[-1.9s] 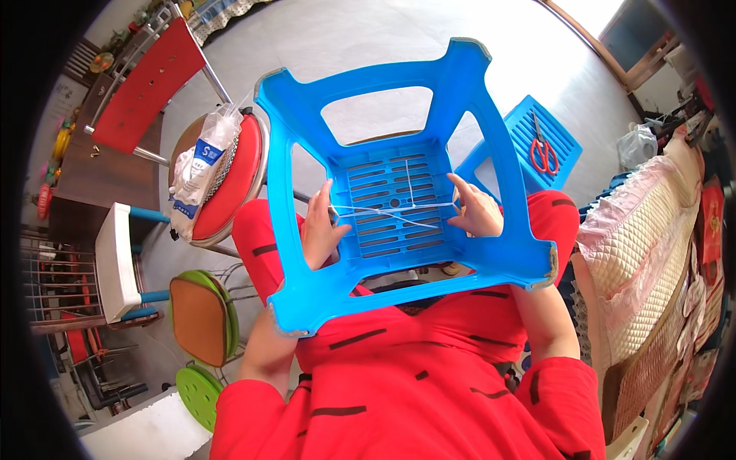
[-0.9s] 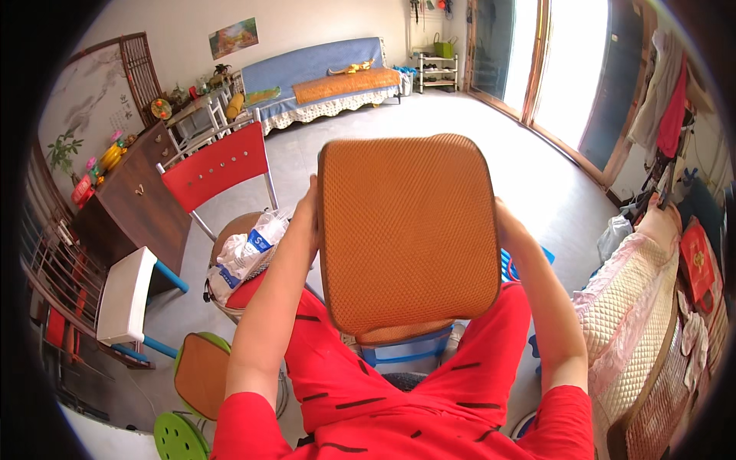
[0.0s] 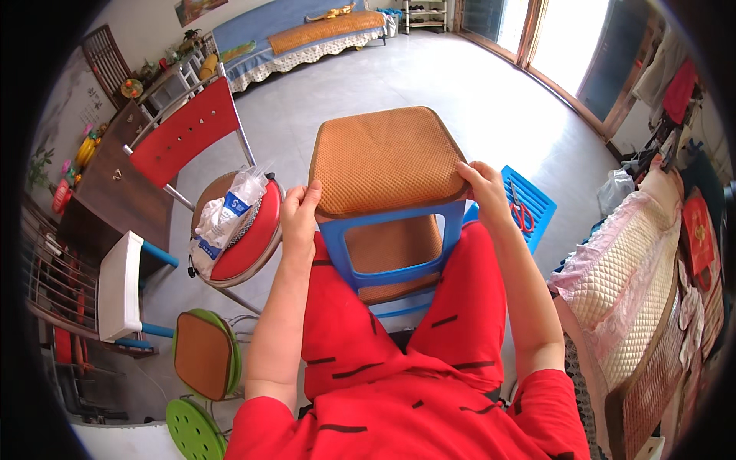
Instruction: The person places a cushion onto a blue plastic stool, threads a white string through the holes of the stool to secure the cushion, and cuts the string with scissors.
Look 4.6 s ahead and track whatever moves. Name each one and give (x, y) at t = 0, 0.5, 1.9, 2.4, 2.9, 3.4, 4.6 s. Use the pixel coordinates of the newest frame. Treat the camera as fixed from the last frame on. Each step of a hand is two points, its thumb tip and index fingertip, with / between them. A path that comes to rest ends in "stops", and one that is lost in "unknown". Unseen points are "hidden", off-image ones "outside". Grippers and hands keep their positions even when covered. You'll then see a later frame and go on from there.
large blue plastic stool: (389, 213) (391, 219) (388, 217) (356, 89) (389, 221) (386, 239) (391, 251)
brown woven cushion: (386, 162) (389, 172) (382, 174) (366, 122) hidden hidden hidden
white string: hidden hidden hidden hidden (377, 250) (381, 262) (386, 267)
left hand: (314, 181)/(315, 202) (314, 222)/(314, 235) (335, 144)/(311, 134) (294, 119)/(253, 88) (328, 303)/(324, 270) (349, 276)/(349, 262) (352, 274)/(355, 273)
right hand: (460, 164)/(458, 175) (475, 189)/(469, 184) (404, 136)/(415, 117) (434, 109)/(451, 63) (445, 274)/(439, 258) (434, 265)/(429, 252) (420, 256)/(417, 258)

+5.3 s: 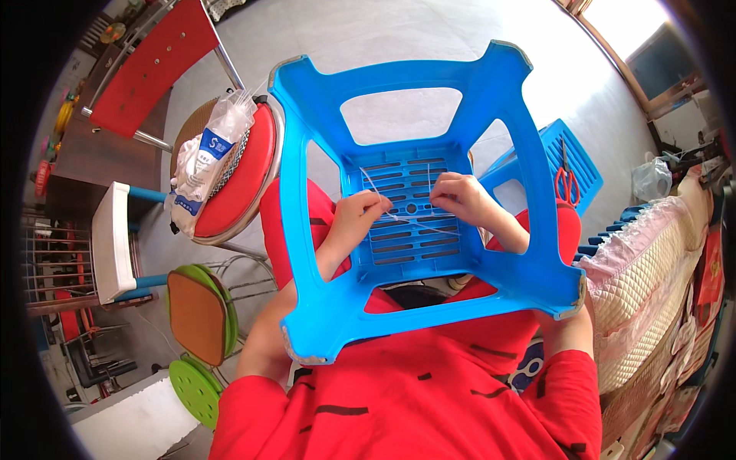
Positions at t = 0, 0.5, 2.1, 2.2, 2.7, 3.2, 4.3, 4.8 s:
large blue plastic stool: (416, 201) (413, 205) (418, 204) (422, 204) (417, 206) (419, 208) (424, 214) (424, 213)
white string: (408, 217) (390, 214) (413, 219) (416, 219) (431, 211) (441, 217) (419, 227) (422, 222)
left hand: (385, 204)/(388, 199) (379, 187)/(387, 203) (381, 173)/(381, 162) (398, 165)/(402, 146) (430, 215)/(433, 217) (437, 216)/(446, 219) (403, 230)/(405, 218) (410, 227)/(413, 223)
right hand: (436, 203)/(432, 199) (404, 218)/(397, 225) (447, 200)/(444, 200) (446, 209)/(442, 212) (433, 185)/(426, 192) (440, 186)/(429, 188) (437, 236)/(446, 225) (433, 202)/(433, 214)

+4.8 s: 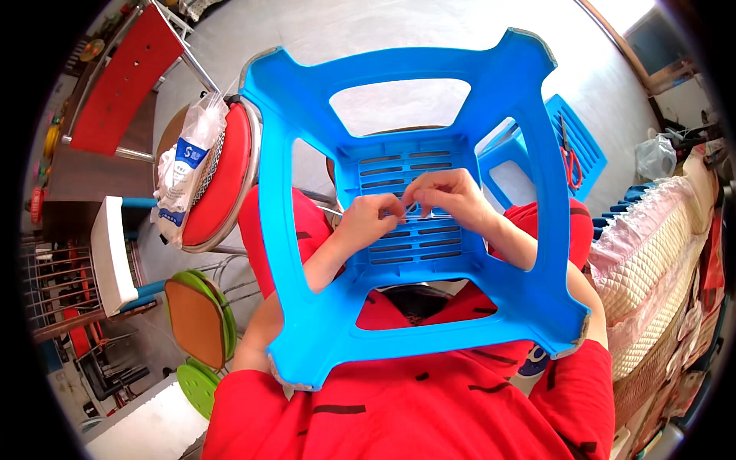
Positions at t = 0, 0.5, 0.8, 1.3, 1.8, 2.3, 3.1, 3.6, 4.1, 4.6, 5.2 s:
left hand: (398, 219)/(402, 214) (401, 218)/(399, 215) (398, 218)/(397, 214) (401, 210)/(400, 202) (396, 208)/(395, 201) (395, 213)/(396, 209) (396, 215)/(399, 209) (398, 219)/(400, 212) (404, 221)/(401, 210) (399, 211)/(402, 207) (386, 206)/(388, 203)
right hand: (419, 193)/(420, 206) (405, 198)/(414, 213) (411, 195)/(419, 210) (415, 160)/(412, 167) (416, 191)/(411, 185) (409, 189)/(404, 188) (408, 193)/(403, 191) (405, 209)/(401, 206) (406, 217)/(401, 211) (406, 223)/(407, 221) (402, 220)/(400, 218)

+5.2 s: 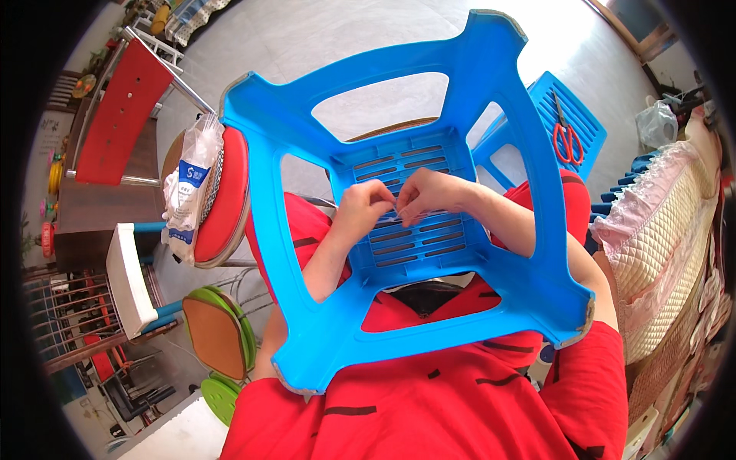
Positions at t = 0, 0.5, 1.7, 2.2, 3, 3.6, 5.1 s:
left hand: (386, 203)/(388, 200) (355, 172)/(356, 168) (391, 211)/(392, 203) (390, 210)/(392, 199) (394, 220)/(397, 208) (404, 225)/(410, 215) (360, 180)/(359, 174)
right hand: (403, 216)/(402, 214) (398, 215)/(396, 218) (413, 184)/(412, 178) (411, 192)/(407, 186) (407, 199)/(403, 196) (405, 214)/(404, 209) (392, 203)/(389, 202)

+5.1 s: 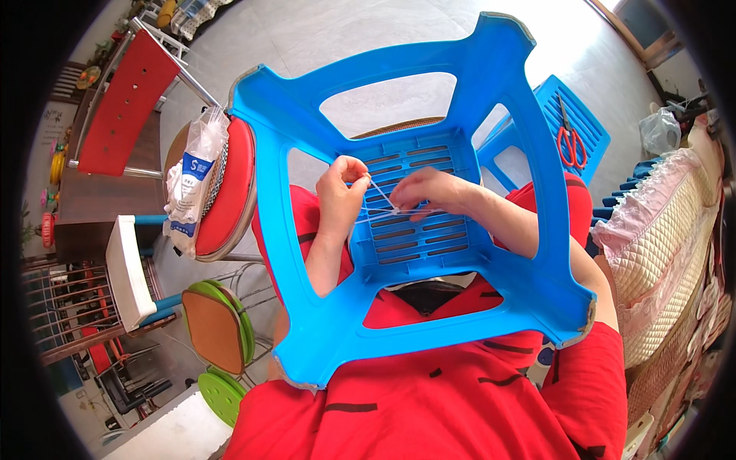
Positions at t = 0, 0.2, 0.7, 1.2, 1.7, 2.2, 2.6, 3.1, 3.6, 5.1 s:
left hand: (365, 178)/(364, 171) (381, 180)/(380, 171) (395, 211)/(401, 207) (397, 216)/(398, 213) (368, 208)/(367, 207) (374, 193)/(366, 191) (375, 231)/(373, 225) (378, 223)/(379, 219) (377, 220)/(378, 218) (381, 226)/(389, 221)
right hand: (396, 201)/(393, 200) (395, 201)/(389, 203) (391, 193)/(386, 197) (390, 201)/(385, 203) (403, 165)/(397, 162) (379, 193)/(375, 191) (394, 198)/(386, 200) (400, 188)/(394, 194) (404, 190)/(398, 198) (399, 204)/(391, 208)

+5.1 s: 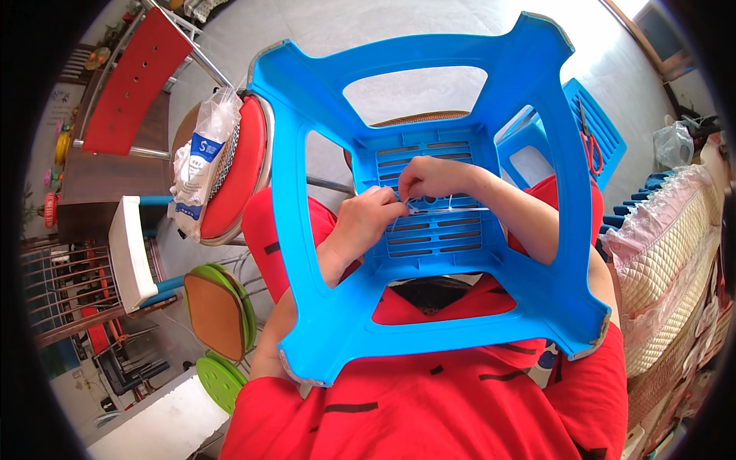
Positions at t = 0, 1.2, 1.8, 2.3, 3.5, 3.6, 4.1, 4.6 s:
left hand: (394, 218)/(402, 213) (404, 198)/(398, 194) (403, 197)/(398, 194) (400, 212)/(401, 207) (405, 213)/(404, 212) (405, 202)/(405, 202) (404, 173)/(403, 172) (384, 213)/(386, 205)
right hand: (413, 197)/(405, 200) (410, 189)/(405, 185) (405, 190)/(403, 191) (403, 150)/(404, 164) (395, 164)/(394, 169) (405, 149)/(404, 155) (441, 177)/(443, 175) (398, 180)/(396, 178)

